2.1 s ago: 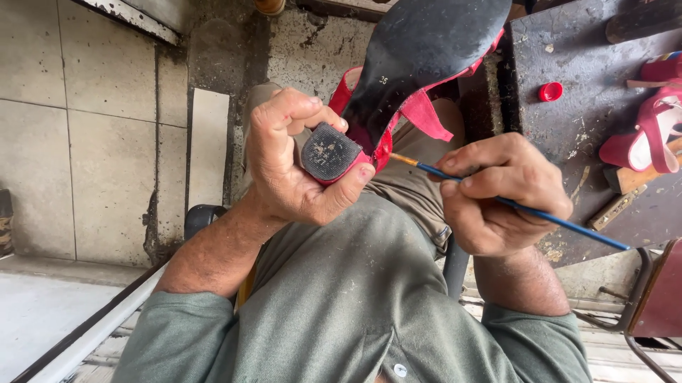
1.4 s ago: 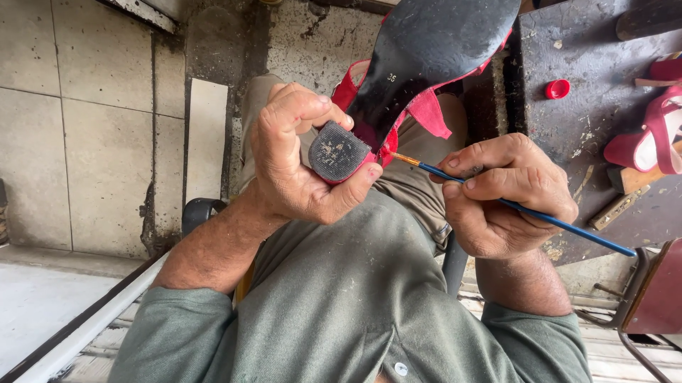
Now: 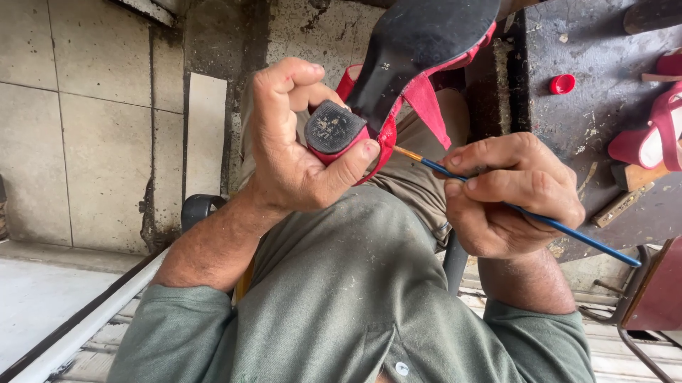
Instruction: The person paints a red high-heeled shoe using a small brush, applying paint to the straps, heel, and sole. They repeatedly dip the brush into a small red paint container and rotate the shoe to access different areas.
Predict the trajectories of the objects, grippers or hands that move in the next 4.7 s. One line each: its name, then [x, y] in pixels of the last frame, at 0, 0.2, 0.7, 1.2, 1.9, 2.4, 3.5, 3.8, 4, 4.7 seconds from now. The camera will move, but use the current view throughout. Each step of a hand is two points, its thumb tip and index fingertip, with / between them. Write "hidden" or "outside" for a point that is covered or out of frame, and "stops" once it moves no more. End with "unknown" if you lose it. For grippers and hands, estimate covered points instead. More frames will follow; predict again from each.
red high-heeled sandal: [390, 83] [388, 85] [395, 93] [390, 94] [393, 92] stops
small blue paintbrush: [511, 205] [509, 205] [504, 206] [486, 216] [506, 201] [509, 209] [509, 219] [526, 198] [508, 208] [511, 200]
left hand: [368, 144]/[315, 78] [363, 133]/[313, 69] [343, 119]/[312, 68] [346, 119]/[312, 70] [345, 120]/[313, 68] [342, 124]/[316, 66] [349, 127]/[316, 70] [356, 144]/[316, 80] [360, 155]/[316, 86] [369, 160]/[320, 96]
right hand: [449, 177]/[466, 193] [444, 179]/[457, 192] [453, 182]/[467, 194] [430, 192]/[444, 202] [442, 189]/[452, 198] [455, 188]/[464, 196] [447, 213]/[447, 216] [472, 186]/[477, 198] [459, 174]/[478, 190] [459, 168]/[475, 181]

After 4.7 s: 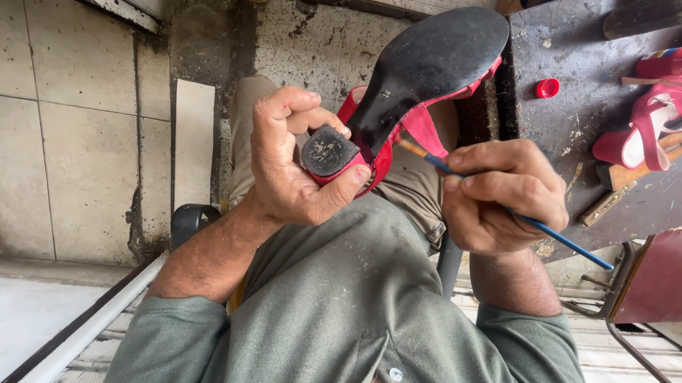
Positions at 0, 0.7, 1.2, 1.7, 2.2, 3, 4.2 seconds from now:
red high-heeled sandal: [388, 100] [380, 95] [383, 96] [386, 102] [367, 103] [382, 113] [387, 122]
small blue paintbrush: [503, 204] [560, 209] [493, 185] [479, 228] [514, 184] [491, 152] [479, 188]
left hand: [362, 168]/[311, 106] [314, 100]/[316, 95] [346, 119]/[317, 90] [341, 118]/[325, 90] [315, 110]/[334, 114] [323, 122]/[338, 123] [347, 129]/[344, 127]
right hand: [451, 174]/[467, 187] [530, 209]/[553, 215] [449, 165]/[458, 176] [431, 219]/[441, 233] [476, 164]/[486, 177] [454, 136]/[454, 144] [430, 183]/[432, 187]

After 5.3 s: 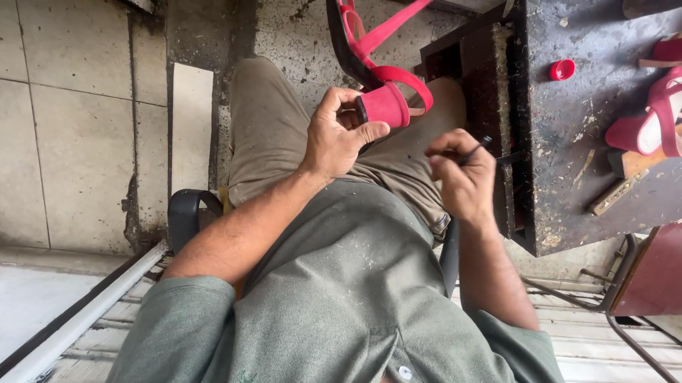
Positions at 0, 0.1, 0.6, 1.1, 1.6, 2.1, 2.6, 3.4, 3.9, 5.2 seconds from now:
red high-heeled sandal: [368, 66] [365, 65] [400, 100] [365, 128] [365, 113] [358, 113] [363, 123] stops
small blue paintbrush: [467, 156] [465, 156] [534, 135] [448, 204] [387, 199] [633, 143] [620, 91] [419, 178] [408, 169] [407, 172]
left hand: [385, 124]/[360, 100] [385, 127]/[360, 99] [362, 146]/[360, 114] [333, 117]/[358, 113] [352, 143]/[345, 139] [360, 160]/[357, 142] [366, 167]/[366, 158] stops
right hand: [438, 157]/[435, 154] [433, 148]/[434, 143] [498, 130]/[518, 105] [416, 214]/[408, 211] [373, 200]/[370, 199] [628, 116]/[594, 125] [593, 86]/[595, 78] [395, 159]/[401, 168] [386, 150]/[392, 159] [393, 153]/[394, 161]

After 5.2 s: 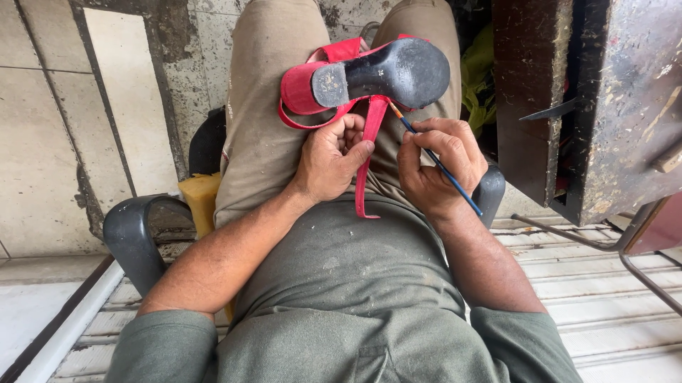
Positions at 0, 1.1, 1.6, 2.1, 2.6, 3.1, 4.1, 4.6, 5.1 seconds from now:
small blue paintbrush: [433, 156] [426, 159] [434, 159] [434, 155] [422, 156] [423, 154] [405, 157] [406, 155] [425, 155]
right hand: [409, 128]/[413, 142] [405, 129]/[406, 143] [406, 129]/[412, 144] [403, 126]/[406, 142] [391, 125]/[397, 142] [396, 124]/[398, 139] [377, 130]/[381, 146] [379, 128]/[382, 143] [397, 127]/[398, 144]

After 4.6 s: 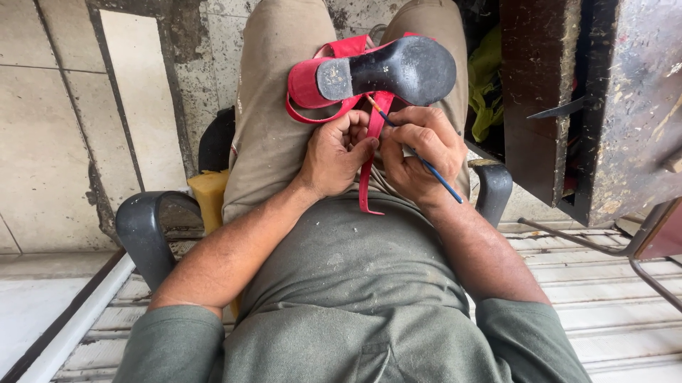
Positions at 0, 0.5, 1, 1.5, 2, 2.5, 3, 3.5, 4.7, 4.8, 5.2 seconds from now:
small blue paintbrush: [413, 149] [432, 150] [447, 149] [434, 147] [479, 151] outside outside [463, 134] [463, 135] [458, 138] [452, 132]
left hand: [377, 141]/[376, 128] [377, 140]/[376, 128] [376, 140]/[376, 127] [376, 139]/[376, 126] [376, 143]/[372, 119] [366, 148]/[367, 127] [364, 160]/[369, 138] stops
right hand: [387, 123]/[389, 137] [404, 122]/[405, 138] [412, 122]/[418, 137] [408, 120]/[411, 135] [447, 124]/[457, 142] outside outside [421, 128]/[429, 133] [434, 133]/[434, 144] [434, 131]/[437, 141] [423, 128]/[422, 137]

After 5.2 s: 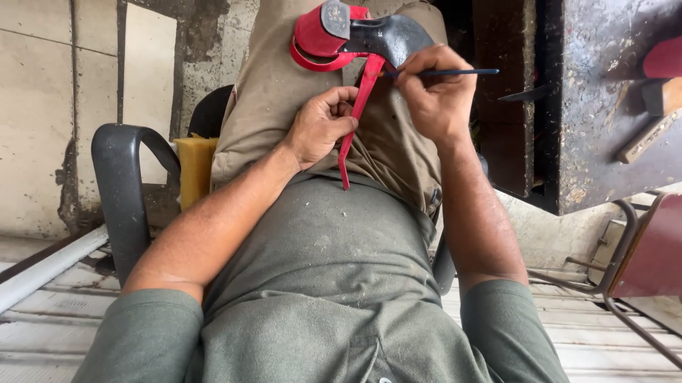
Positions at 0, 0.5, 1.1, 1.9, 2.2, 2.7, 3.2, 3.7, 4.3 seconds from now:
small blue paintbrush: [437, 72] [437, 64] [438, 74] [446, 86] [446, 74] outside [588, 60] [506, 92] [432, 92]
left hand: [358, 123]/[366, 96] [358, 123]/[367, 96] [358, 124]/[367, 96] [356, 122]/[364, 93] [357, 123]/[366, 94] [356, 135]/[364, 103] [346, 135]/[350, 115] [353, 140]/[360, 119] [351, 139]/[360, 113]
right hand: [411, 71]/[410, 73] [403, 69]/[405, 69] [410, 77]/[409, 80] [418, 79]/[422, 85] [418, 72]/[418, 79] outside/[620, 5] outside [472, 83]/[488, 86] [408, 86]/[415, 88]

